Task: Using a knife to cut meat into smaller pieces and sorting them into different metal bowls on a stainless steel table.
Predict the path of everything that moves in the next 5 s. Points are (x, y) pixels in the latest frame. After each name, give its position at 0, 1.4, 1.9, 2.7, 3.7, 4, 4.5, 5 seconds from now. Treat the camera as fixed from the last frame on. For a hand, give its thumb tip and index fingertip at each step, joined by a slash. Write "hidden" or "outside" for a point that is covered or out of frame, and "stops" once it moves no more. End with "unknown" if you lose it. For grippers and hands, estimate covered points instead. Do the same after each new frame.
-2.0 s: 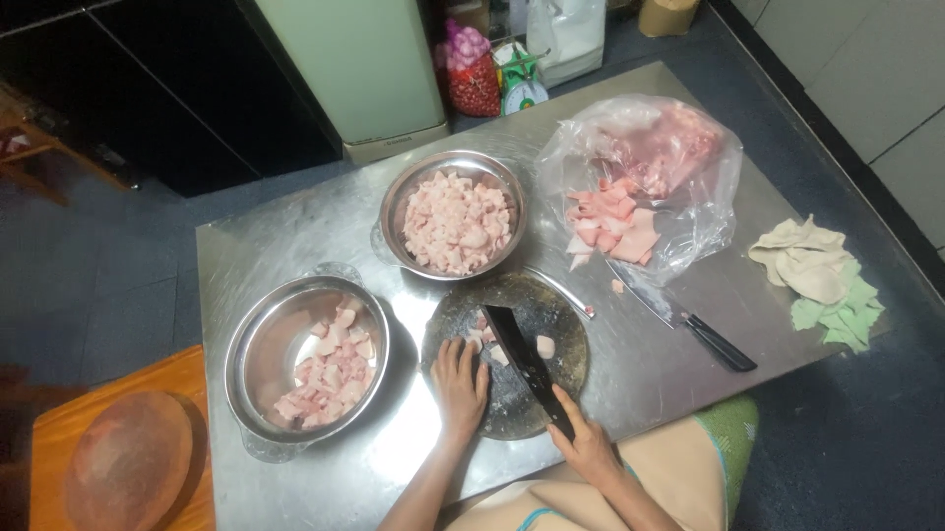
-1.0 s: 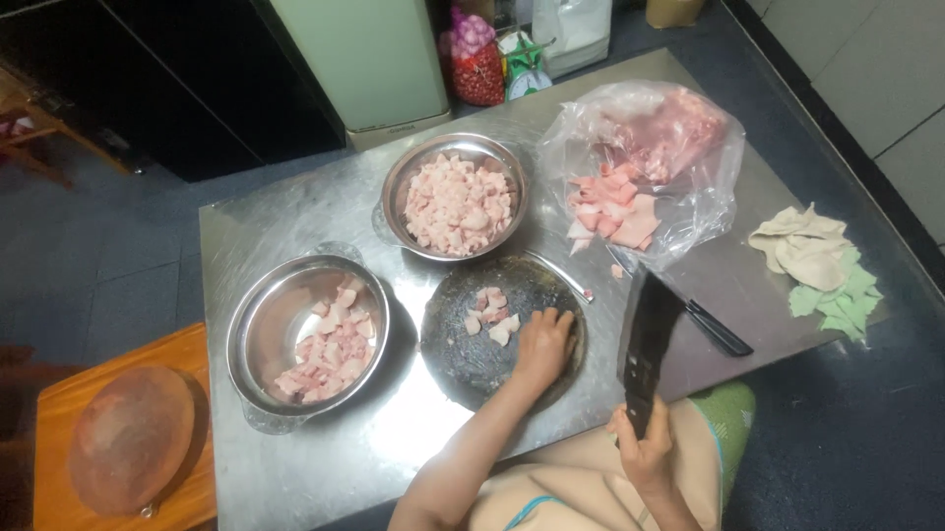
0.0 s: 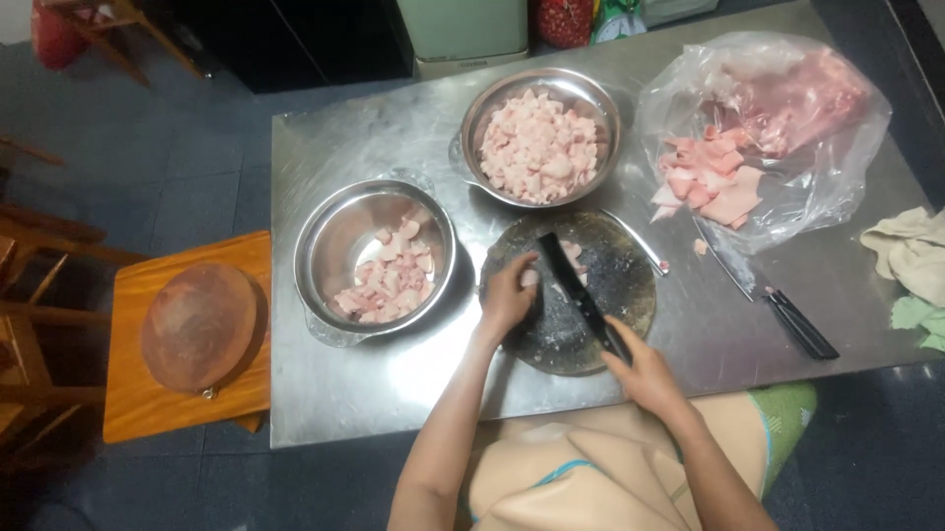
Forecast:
black cleaver: (582, 298) (568, 316) (549, 301) (599, 313) (628, 304) (592, 304) stops
small batch of pork fat pieces: (569, 263) (569, 263) (569, 263) (575, 272) (539, 129) hidden hidden hidden
left hand: (531, 285)/(535, 254) (526, 291)/(526, 292) (525, 284)/(527, 289) (577, 266)/(560, 244) (523, 107)/(528, 94) (405, 176)/(403, 167) (394, 240)/(372, 216) (395, 243)/(398, 239)
right hand: (602, 363)/(602, 320) (599, 380)/(587, 334) (575, 357)/(567, 313) (611, 371)/(613, 325) (622, 371)/(643, 328) (600, 369)/(607, 327) stops

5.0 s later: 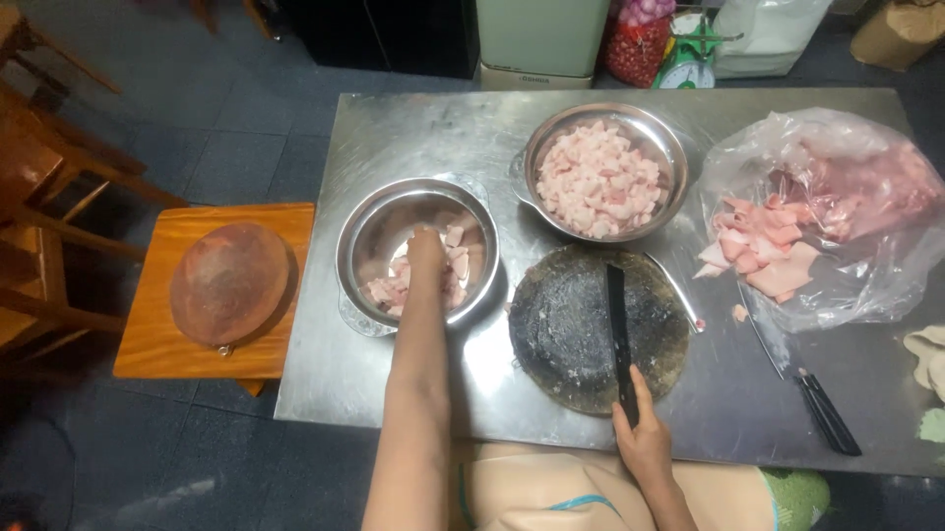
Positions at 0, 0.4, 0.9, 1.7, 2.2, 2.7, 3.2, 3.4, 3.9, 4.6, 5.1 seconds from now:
black cleaver: (622, 347) (621, 344) (678, 361) (610, 364) (594, 365) (598, 364) (578, 336) (575, 331) (588, 363) (598, 357) (657, 361)
handful of pale pork fat chunks: (433, 240) (475, 232) (607, 319) (603, 323) (603, 323) (603, 323) (603, 323) (603, 323) (603, 323) (603, 323) (616, 317)
left hand: (431, 242)/(435, 238) (478, 240)/(486, 225) (589, 312)/(595, 286) (561, 329)/(558, 299) (555, 318)/(555, 331) (562, 323)/(562, 320) (560, 323)/(562, 323) (560, 326)/(564, 322) (554, 323)/(559, 326) (566, 322)/(565, 317) (599, 319)/(607, 314)
right hand: (616, 409)/(633, 368) (616, 407)/(634, 368) (662, 426)/(687, 389) (619, 438)/(627, 394) (606, 428)/(603, 382) (614, 429)/(608, 382) (597, 400)/(592, 354) (593, 391)/(588, 346) (602, 431)/(600, 382) (617, 428)/(616, 378) (659, 438)/(676, 390)

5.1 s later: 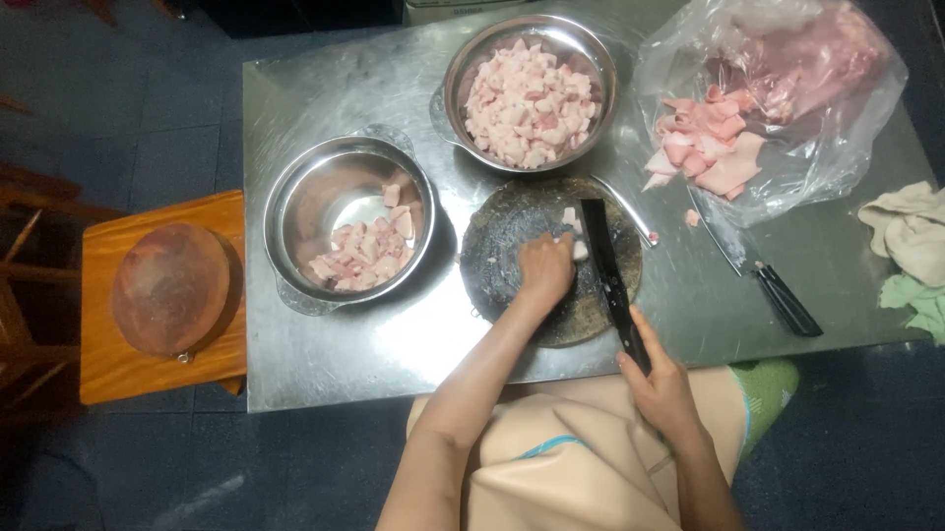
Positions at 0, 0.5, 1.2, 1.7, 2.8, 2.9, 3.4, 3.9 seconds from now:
black cleaver: (611, 283) (558, 307) (578, 318) (552, 261) (564, 295) (557, 278) (582, 255) (565, 281)
handful of pale pork fat chunks: (573, 246) (496, 239) (545, 264) (555, 252) (560, 254) (559, 256) (555, 257) (549, 256)
left hand: (556, 251)/(564, 245) (492, 238)/(496, 227) (532, 269)/(532, 262) (531, 266)/(534, 263) (522, 254)/(526, 269) (526, 259)/(529, 259) (540, 251)/(529, 252) (512, 253)/(498, 255)
right hand: (623, 358)/(634, 308) (593, 369)/(581, 325) (597, 384)/(589, 339) (572, 324)/(566, 280) (584, 362)/(581, 313) (583, 346)/(575, 301) (598, 329)/(600, 277) (589, 349)/(581, 303)

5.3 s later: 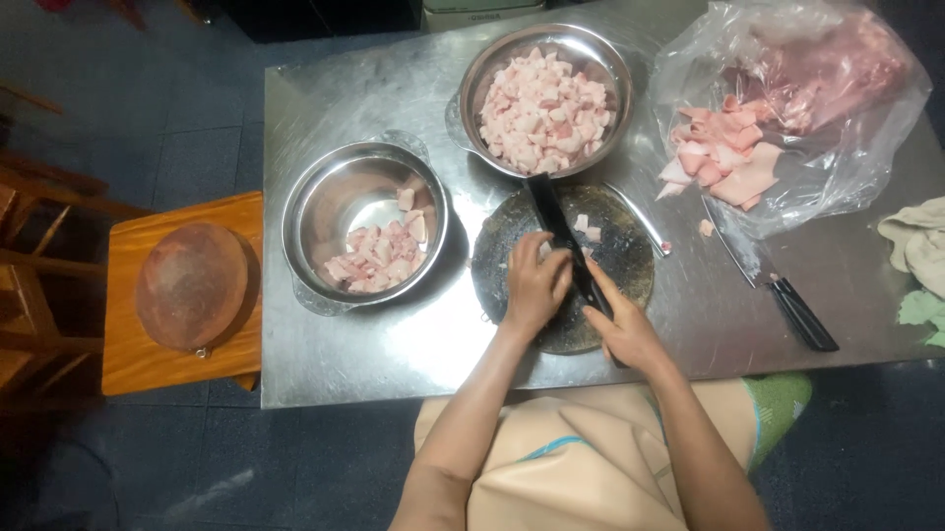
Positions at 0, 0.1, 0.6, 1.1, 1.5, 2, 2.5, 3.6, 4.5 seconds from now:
black cleaver: (569, 248) (579, 255) (637, 278) (583, 318) (578, 232) (607, 288) (570, 311) (630, 310) (615, 318)
handful of pale pork fat chunks: (561, 243) (558, 243) (565, 247) (555, 246) (551, 148) hidden hidden hidden hidden
left hand: (568, 263)/(566, 256) (545, 259)/(544, 253) (545, 251)/(537, 229) (564, 250)/(547, 224) (548, 156)/(539, 126) (517, 127)/(520, 131) (521, 256)/(526, 241) (537, 155)/(553, 108) (390, 272)/(384, 255)
right hand: (590, 311)/(585, 260) (602, 320)/(602, 269) (646, 328)/(654, 282) (584, 360)/(587, 308) (584, 312)/(597, 251) (616, 346)/(629, 291) (581, 367)/(591, 315) (621, 374)/(648, 321) (608, 375)/(631, 325)

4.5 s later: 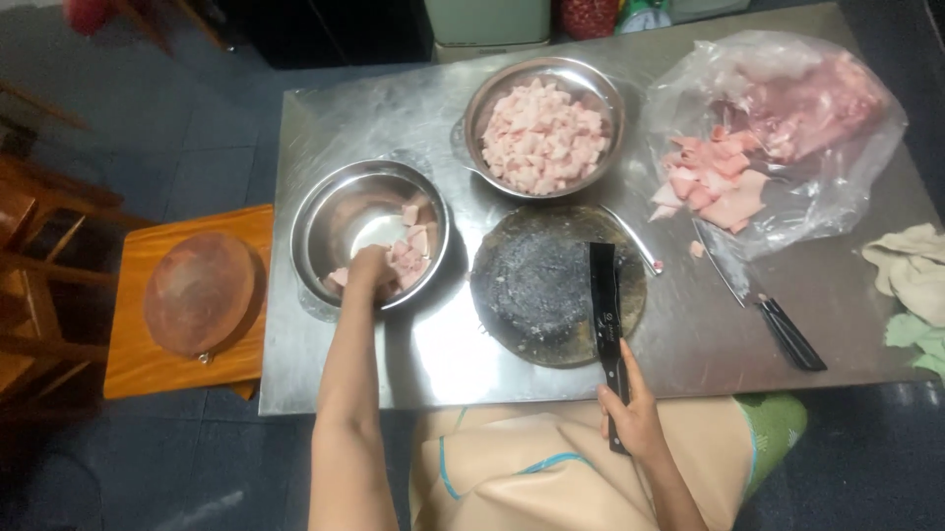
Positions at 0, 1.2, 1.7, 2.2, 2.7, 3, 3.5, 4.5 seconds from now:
black cleaver: (608, 332) (646, 326) (659, 314) (617, 320) (570, 331) (575, 331) (543, 312) (575, 347)
handful of pink pork chunks: (376, 277) (588, 265) (580, 256) (559, 268) (570, 266) stops
left hand: (393, 286)/(388, 270) (567, 251)/(572, 211) (599, 277)/(598, 255) (529, 282)/(526, 265) (519, 289)/(526, 290) (524, 286)/(527, 277) (515, 312)/(513, 298) (525, 300)/(523, 315)
right hand: (602, 387)/(624, 339) (630, 384)/(660, 338) (637, 385)/(671, 338) (609, 388)/(632, 340) (589, 401)/(589, 354) (592, 403)/(595, 357) (572, 365)/(561, 323) (597, 411)/(589, 367)

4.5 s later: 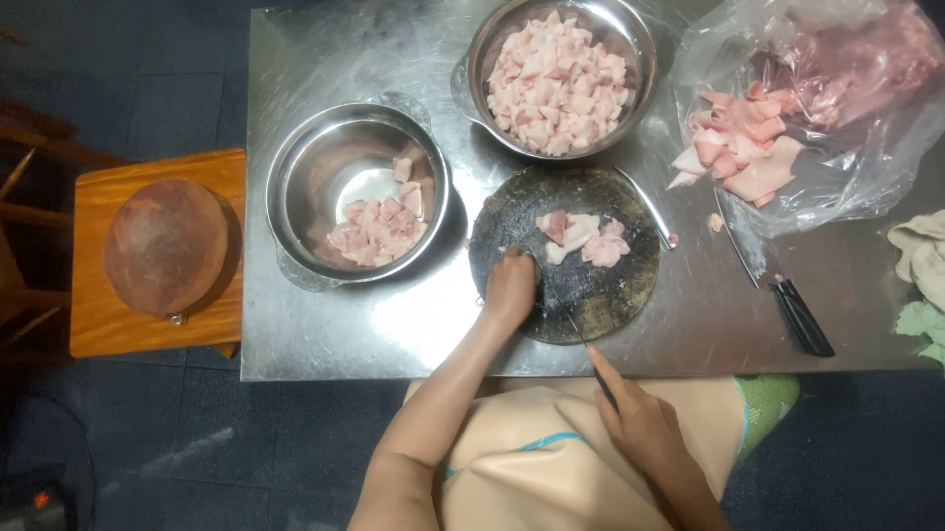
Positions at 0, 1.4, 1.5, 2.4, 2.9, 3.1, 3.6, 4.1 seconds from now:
black cleaver: (579, 327) (533, 273) (535, 283) (561, 292) (526, 273) (537, 274) (623, 273) (569, 288)
left hand: (527, 273)/(524, 289) (513, 265)/(514, 267) (513, 261)/(512, 261) (508, 249)/(509, 246) (508, 259)/(507, 260) (514, 255)/(511, 255) (573, 221)/(556, 225) (526, 268)/(525, 242)
right hand: (598, 396)/(593, 349) (558, 336)/(548, 293) (563, 346)/(553, 302) (581, 367)/(580, 315) (551, 338)/(543, 294) (558, 342)/(555, 291) (621, 353)/(637, 300) (587, 352)/(585, 301)

